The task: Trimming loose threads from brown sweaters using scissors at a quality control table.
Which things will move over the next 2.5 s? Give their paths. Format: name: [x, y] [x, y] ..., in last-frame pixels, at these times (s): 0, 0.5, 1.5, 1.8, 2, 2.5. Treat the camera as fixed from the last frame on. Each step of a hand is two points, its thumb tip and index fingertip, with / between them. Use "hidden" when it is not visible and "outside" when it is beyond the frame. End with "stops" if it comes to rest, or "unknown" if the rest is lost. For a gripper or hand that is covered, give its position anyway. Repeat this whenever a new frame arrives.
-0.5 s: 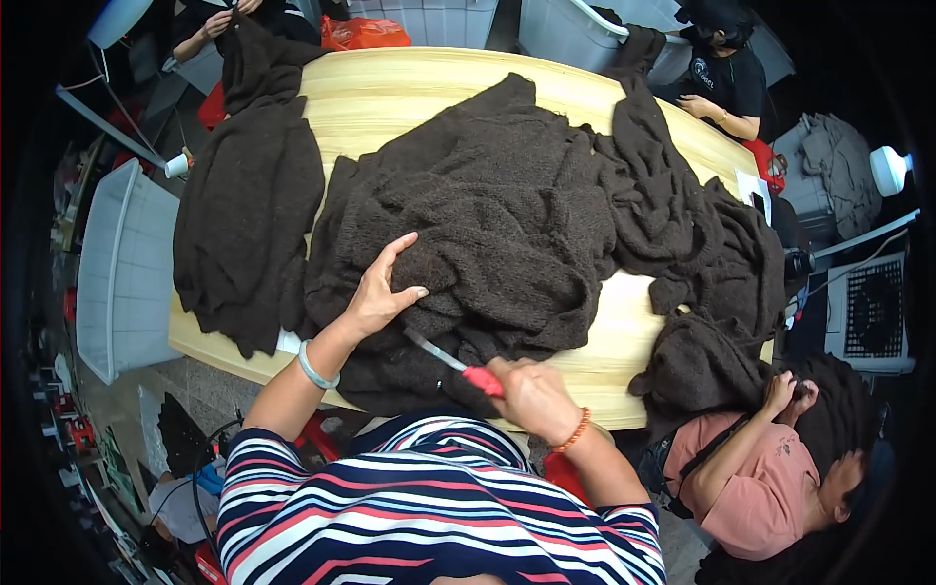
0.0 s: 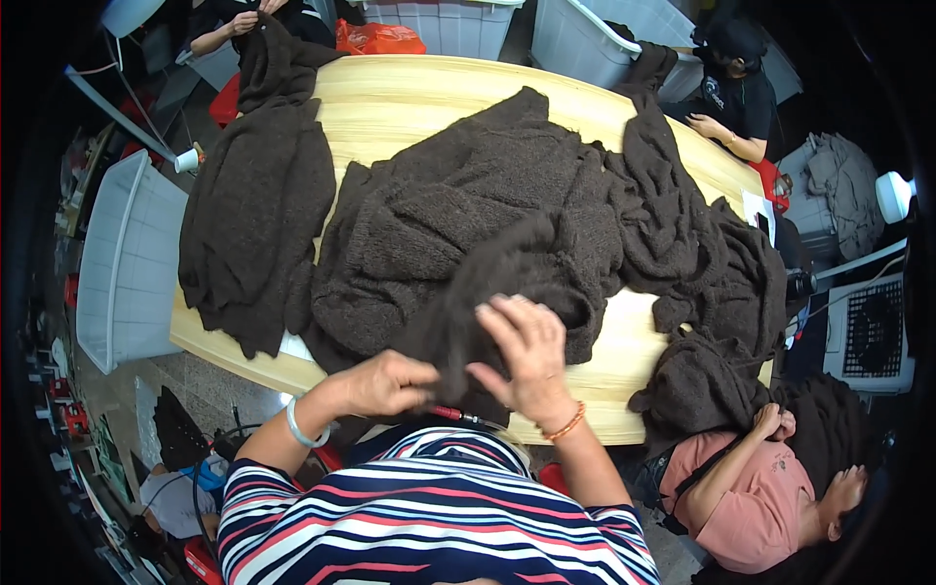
brown buttoned sweater: [490, 300] [520, 352] [517, 350] [489, 292] [514, 280] [514, 280]
left hand: [425, 395]/[432, 387] [417, 427]/[428, 414] [507, 460]/[506, 457] [485, 389]/[486, 370] [464, 356]/[463, 336] [415, 257]/[410, 241]
right hand: [474, 374]/[478, 322] [561, 478]/[580, 482] [504, 286]/[510, 276] [463, 166]/[477, 119] [478, 325]/[470, 275] [612, 370]/[612, 350]

